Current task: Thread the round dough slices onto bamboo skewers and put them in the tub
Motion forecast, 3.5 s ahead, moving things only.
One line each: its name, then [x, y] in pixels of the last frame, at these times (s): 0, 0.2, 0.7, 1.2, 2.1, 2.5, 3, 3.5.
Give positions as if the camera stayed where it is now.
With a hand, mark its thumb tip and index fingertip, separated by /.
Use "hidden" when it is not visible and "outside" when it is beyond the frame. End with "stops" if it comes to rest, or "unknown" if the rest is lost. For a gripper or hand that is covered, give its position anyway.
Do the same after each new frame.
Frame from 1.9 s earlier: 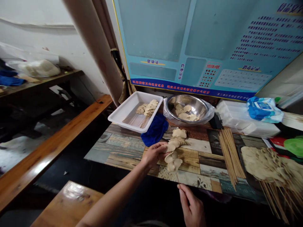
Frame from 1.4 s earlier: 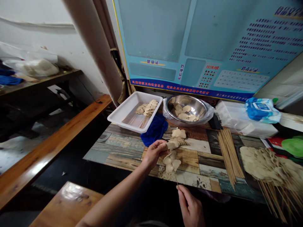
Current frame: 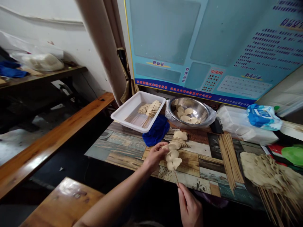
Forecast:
bamboo skewer with dough slices: [174, 166] [172, 167] [176, 172] [188, 173] [179, 172] [180, 172] [180, 171] [179, 167]
round dough slice: [169, 148] [165, 150] [170, 157] [183, 162] [174, 163] [175, 162] [176, 162] [176, 160]
left hand: [169, 149]/[169, 145] [171, 152]/[172, 152] [175, 158]/[177, 159] [177, 155]/[176, 151] [173, 143]/[173, 143] [174, 147]/[174, 144] [176, 150]/[174, 147] [175, 153]/[175, 151]
right hand: [181, 191]/[175, 183] [180, 192]/[173, 185] [181, 190]/[175, 185] [191, 190]/[185, 185] [184, 189]/[178, 185] [185, 189]/[179, 184] [185, 190]/[180, 184] [184, 186]/[178, 181]

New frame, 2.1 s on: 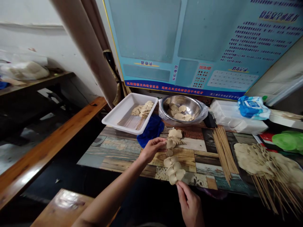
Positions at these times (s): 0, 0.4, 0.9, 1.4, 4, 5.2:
bamboo skewer with dough slices: [174, 171] [175, 171] [176, 170] [174, 166] [135, 111] [136, 111]
left hand: [166, 143]/[167, 142] [168, 146]/[168, 143] [169, 149]/[169, 146] [169, 152]/[170, 150] [138, 113]/[135, 114] [169, 138]/[172, 137]

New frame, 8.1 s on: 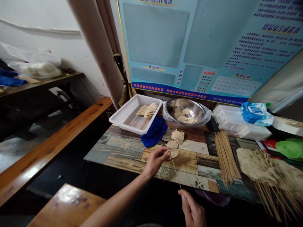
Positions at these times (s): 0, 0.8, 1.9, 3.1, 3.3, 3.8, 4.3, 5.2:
bamboo skewer with dough slices: [175, 170] [179, 169] [174, 171] [181, 169] [180, 171] [173, 171] stops
round dough slice: [173, 153] [179, 168] [174, 171] [181, 169] [180, 170] [173, 171] stops
round dough slice: hidden [168, 148] [168, 150] [179, 161] [176, 162] [169, 164] stops
left hand: [171, 154]/[171, 149] [166, 153]/[166, 152] [167, 149]/[167, 148] [164, 153]/[166, 149] [165, 151]/[163, 151] [164, 148]/[164, 148] [166, 150]/[166, 150] [167, 154]/[166, 152]

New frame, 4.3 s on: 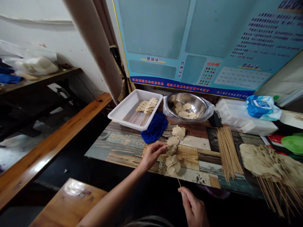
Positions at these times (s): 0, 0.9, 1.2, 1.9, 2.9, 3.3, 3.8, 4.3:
bamboo skewer with dough slices: [174, 168] [174, 166] [174, 165] [181, 170] [177, 172] stops
round dough slice: [174, 168] [175, 168] [174, 166] [182, 176] [179, 180] stops
round dough slice: [171, 161] [172, 160] [171, 159] [179, 168] [176, 171] stops
round dough slice: [171, 149] [170, 150] [171, 148] [177, 161] [174, 165] stops
left hand: [167, 147]/[167, 146] [168, 151]/[167, 148] [168, 152]/[169, 149] [174, 159]/[175, 157] [166, 146]/[165, 147] [165, 145]/[165, 146] [167, 147]/[166, 147] [167, 150]/[165, 147]

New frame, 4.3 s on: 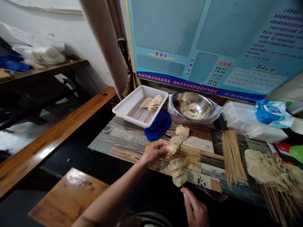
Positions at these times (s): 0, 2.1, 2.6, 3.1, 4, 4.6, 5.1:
bamboo skewer with dough slices: [178, 172] [149, 102] stops
bamboo skewer with dough slices: hidden hidden hidden hidden [190, 165] [179, 171] [179, 170]
round dough slice: hidden [171, 150] [171, 150] [172, 149] [174, 147] [176, 146] [178, 149]
left hand: [171, 150]/[169, 146] [148, 105]/[146, 105] [173, 135]/[172, 137] [168, 150]/[173, 148] unknown

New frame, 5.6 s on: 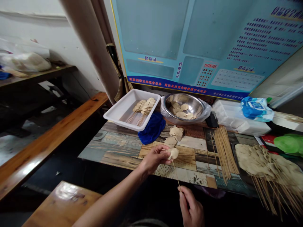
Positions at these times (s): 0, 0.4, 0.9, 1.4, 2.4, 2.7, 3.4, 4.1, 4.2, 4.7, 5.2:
bamboo skewer with dough slices: [176, 172] [176, 172] [181, 166] [179, 166] [175, 169] [175, 169] [180, 167] [178, 167] [178, 167] [173, 169] [174, 169]
round dough slice: [173, 153] [174, 154] [182, 171] [180, 172] [176, 174] [176, 173] [181, 171] [179, 172] [179, 173] [174, 173] [175, 173]
round dough slice: hidden hidden [168, 149] [169, 147] [170, 152] [173, 153] [179, 163] [177, 164] [177, 164] [172, 165] [172, 165]
left hand: [172, 154]/[170, 151] [172, 155]/[170, 151] [168, 150]/[169, 148] [168, 146]/[167, 146] [169, 153]/[169, 149] [171, 154]/[171, 150] [163, 148]/[165, 146] [166, 149]/[167, 150] [166, 149]/[167, 150] [168, 146]/[167, 144] [169, 149]/[168, 146]
right hand: [183, 195]/[177, 189] [183, 194]/[177, 189] [187, 190]/[182, 185] [185, 192]/[180, 186] [182, 194]/[177, 187] [182, 192]/[177, 186] [187, 190]/[182, 185] [185, 191]/[180, 186] [185, 191]/[180, 186] [180, 192]/[175, 188] [181, 192]/[176, 187]

